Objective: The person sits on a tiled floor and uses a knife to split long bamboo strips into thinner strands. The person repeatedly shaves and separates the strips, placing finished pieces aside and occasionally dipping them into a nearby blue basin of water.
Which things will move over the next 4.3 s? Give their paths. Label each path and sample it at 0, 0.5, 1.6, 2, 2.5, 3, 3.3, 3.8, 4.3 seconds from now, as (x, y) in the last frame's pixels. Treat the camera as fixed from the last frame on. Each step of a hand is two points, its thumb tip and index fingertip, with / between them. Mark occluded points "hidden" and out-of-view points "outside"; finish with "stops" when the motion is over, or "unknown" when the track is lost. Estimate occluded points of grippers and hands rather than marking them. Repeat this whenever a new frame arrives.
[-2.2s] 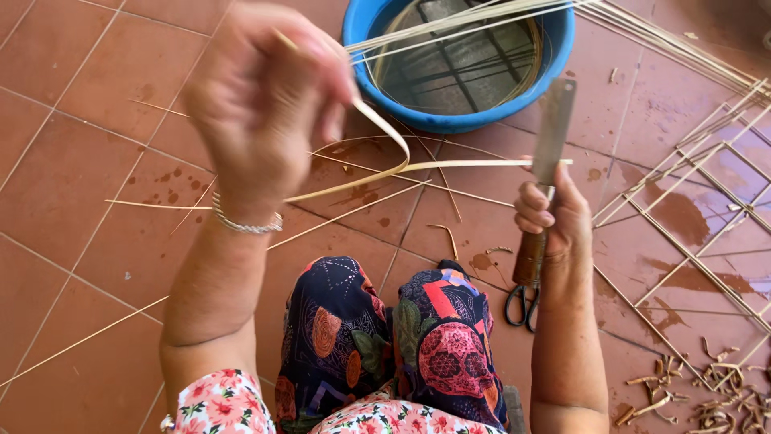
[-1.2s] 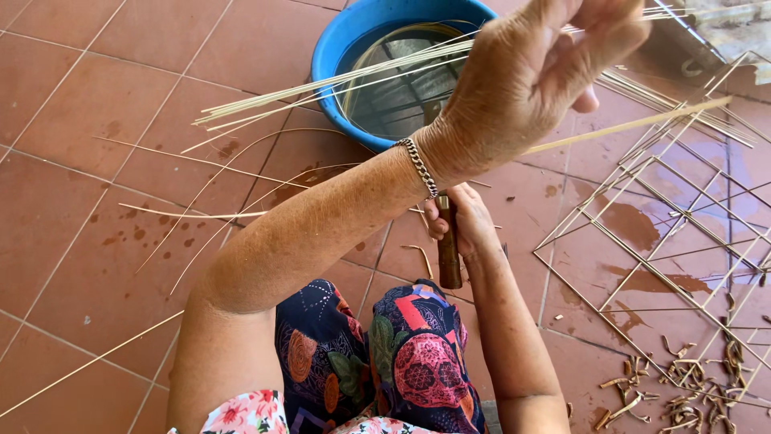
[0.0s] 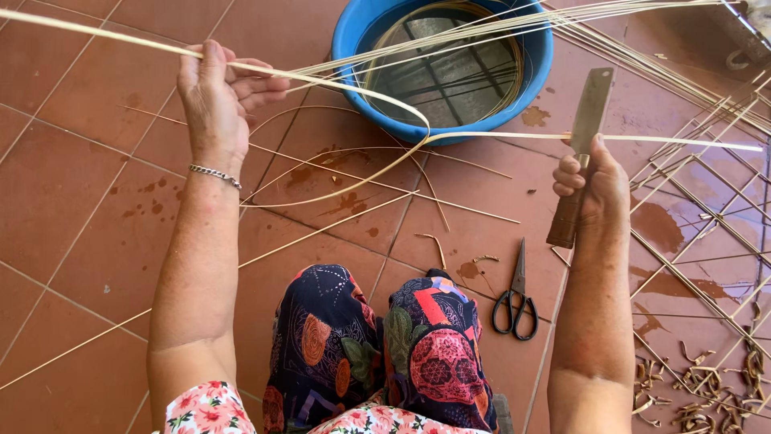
wooden-handled knife: (581, 157) (467, 173) (522, 164) (566, 158) (460, 185) (457, 213) (477, 189) (519, 187) (439, 212)
long bamboo strip: (426, 139) (476, 140) (425, 153) (410, 149) (472, 170) (503, 160) (450, 179) (434, 185) (446, 187)
left hand: (205, 36)/(225, 48) outside/(430, 1) (315, 60)/(326, 75) (203, 44)/(224, 59) (467, 10)/(474, 7) (500, 141)/(491, 137) (425, 110)/(425, 113) (324, 108)/(330, 110) (439, 92)/(439, 85)
right hand: (602, 132)/(573, 136) (482, 150)/(455, 152) (534, 140)/(511, 142) (585, 132)/(562, 134) (472, 170)/(453, 189) (457, 179)/(452, 195) (488, 167)/(474, 174) (534, 167)/(512, 169) (444, 195)/(429, 200)

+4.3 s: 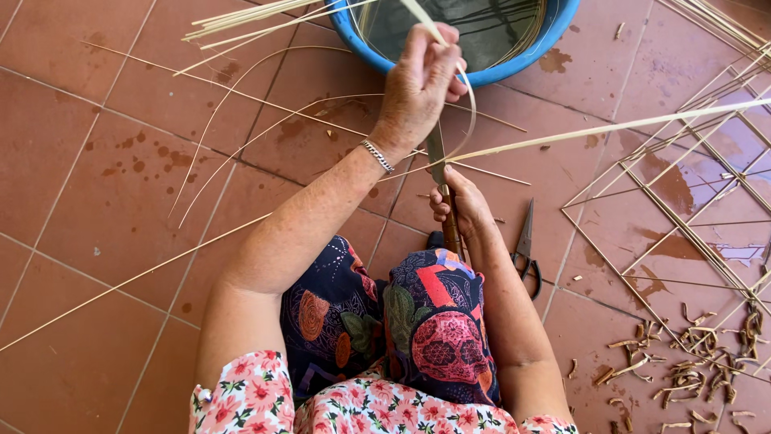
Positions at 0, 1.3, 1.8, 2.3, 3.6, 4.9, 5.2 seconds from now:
wooden-handled knife: (442, 184) (414, 284) (417, 319) (420, 359) (552, 175) (535, 165) (530, 166)
long bamboo strip: (452, 159) (564, 343) (387, 408) (571, 396) (594, 145) (567, 137) (571, 137)
left hand: (454, 49)/(453, 40) (389, 268)/(375, 260) (315, 356)/(304, 321) (352, 324)/(344, 301) (349, 181)/(328, 181) (335, 168)/(339, 158) (333, 182)/(341, 179)
right hand: (449, 166)/(431, 170) (471, 325)/(432, 306) outside/(390, 399) (470, 383)/(407, 346) (579, 166)/(539, 150) (553, 140)/(527, 137) (548, 140)/(521, 139)

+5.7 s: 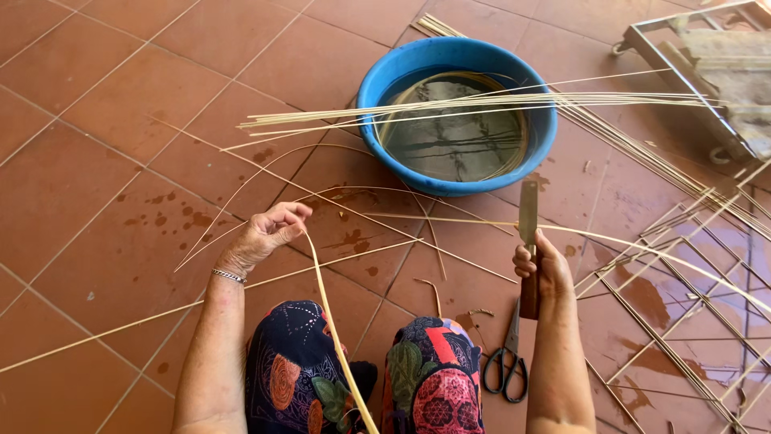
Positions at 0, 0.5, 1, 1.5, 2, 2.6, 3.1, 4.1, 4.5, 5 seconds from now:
wooden-handled knife: (529, 248) (462, 267) (471, 289) (496, 308) (515, 355) (527, 373) (531, 272) (518, 260) (456, 276) (491, 295)
long bamboo strip: (566, 230) (551, 251) (560, 227) (560, 227) (565, 250) (376, 227) (347, 260) (323, 244) (264, 303) (282, 243)
thin split bamboo strand: (335, 338) (306, 360) (400, 217) (504, 310) (485, 337) (448, 311) (568, 368) stops
left hand: (302, 228)/(305, 227) (273, 431)/(299, 352) (326, 222)/(318, 227) (334, 255)/(336, 233) (515, 245)/(520, 213) (349, 223)/(347, 227) (274, 266)/(269, 268) (391, 242)/(390, 242) (442, 258)/(450, 250) (456, 268)/(459, 261)
right hand: (539, 227)/(518, 224) (462, 246)/(454, 256) (474, 276)/(461, 270) (492, 299)/(484, 292) (509, 331)/(497, 339) (538, 377)/(531, 389) (551, 254)/(520, 243) (538, 251)/(532, 225) (467, 269)/(445, 256) (510, 287)/(474, 258)

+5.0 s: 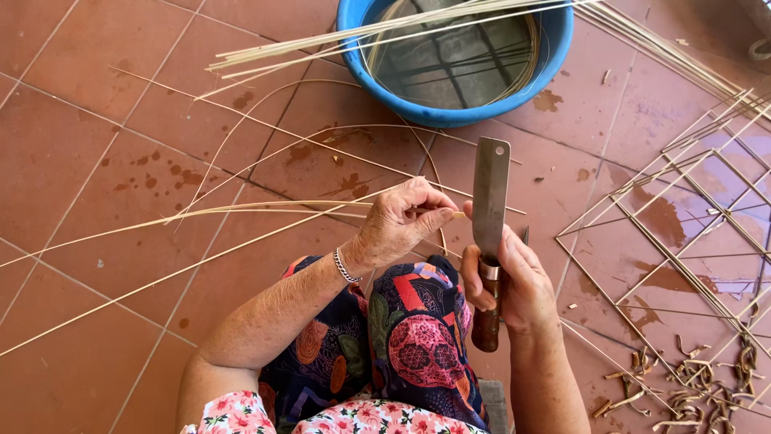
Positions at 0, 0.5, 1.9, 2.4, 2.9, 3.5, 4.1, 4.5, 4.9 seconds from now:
wooden-handled knife: (488, 245) (483, 256) (486, 261) (481, 261) (478, 260) (489, 251) (489, 250) (485, 247) (480, 244)
long bamboo strip: (247, 207) (250, 208) (253, 197) (253, 199) (254, 201) (262, 205) (261, 219) (262, 231) (268, 230)
left hand: (450, 217)/(453, 209) (453, 227)/(450, 224) (455, 235)/(450, 232) (455, 238)/(449, 241) (454, 238)/(448, 241) (444, 230)/(434, 229) (447, 232)/(434, 233) (450, 233)/(436, 232) (446, 232)/(441, 230)
right hand: (509, 235)/(469, 205) (505, 250)/(463, 222) (510, 260)/(465, 230) (505, 262)/(461, 234) (499, 259)/(460, 235) (510, 254)/(459, 222) (510, 244)/(456, 229) (507, 243)/(460, 228) (501, 241)/(458, 224)

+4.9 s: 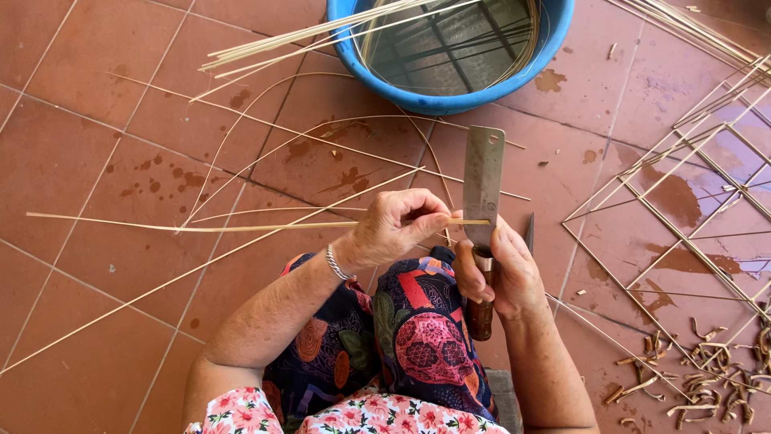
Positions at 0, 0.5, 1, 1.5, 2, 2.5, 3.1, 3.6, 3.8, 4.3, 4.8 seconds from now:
wooden-handled knife: (481, 231) (486, 224) (455, 222) (464, 222) (479, 215) (507, 209) (525, 375) (520, 365) (543, 377) (619, 417) (595, 286)
long bamboo strip: (259, 228) (259, 237) (236, 210) (237, 220) (242, 252) (247, 253) (308, 215) (307, 223) (341, 203) (344, 222) (369, 195)
left hand: (446, 220)/(441, 218) (447, 212)/(439, 210) (464, 228)/(415, 219) (450, 217)/(433, 216) (420, 214)/(418, 224) (430, 207)/(434, 201) (425, 355)/(421, 344) (430, 349)/(423, 329) (434, 385)/(425, 360) (442, 357)/(435, 329) (446, 342)/(444, 325)
right hand: (503, 228)/(458, 212) (505, 217)/(462, 207) (471, 222)/(449, 225) (480, 216)/(456, 222) (498, 204)/(465, 199) (534, 200)/(488, 186) (569, 397)/(502, 394) (564, 401)/(507, 382) outside (615, 421)/(532, 417) (619, 314)/(541, 306)

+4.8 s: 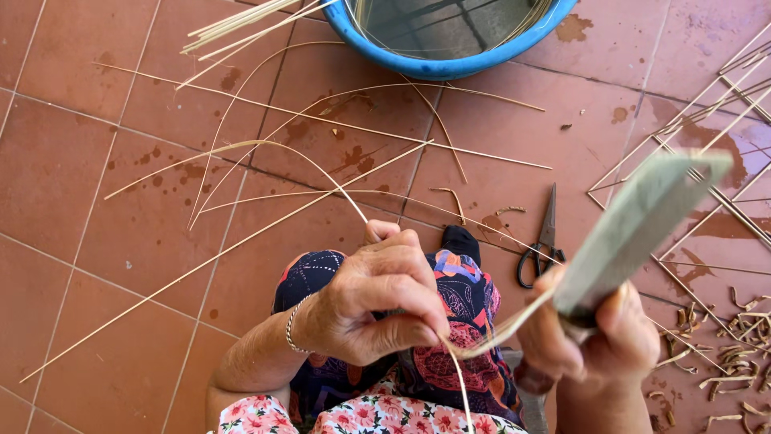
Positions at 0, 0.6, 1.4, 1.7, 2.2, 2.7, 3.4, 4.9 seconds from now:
wooden-handled knife: (602, 271) (584, 193) (587, 163) (571, 258) (488, 212) (484, 187) (475, 158) (463, 194)
long bamboo strip: (343, 193) (350, 205) (362, 198) (409, 214) (408, 200) (395, 183) (382, 162) (435, 180)
left hand: (438, 350)/(435, 331) (417, 271)/(417, 261) (403, 223)/(402, 224) (423, 221)/(420, 216) (418, 208)/(413, 205) (399, 197)/(404, 204) (391, 154)/(386, 176) (434, 182)/(439, 173)
right hand: (630, 301)/(543, 296) (613, 186)/(554, 185) (621, 148)/(571, 144) (571, 295)/(523, 203) (514, 209)/(464, 200) (507, 170)/(463, 167) (493, 138)/(462, 139) (480, 181)/(441, 171)

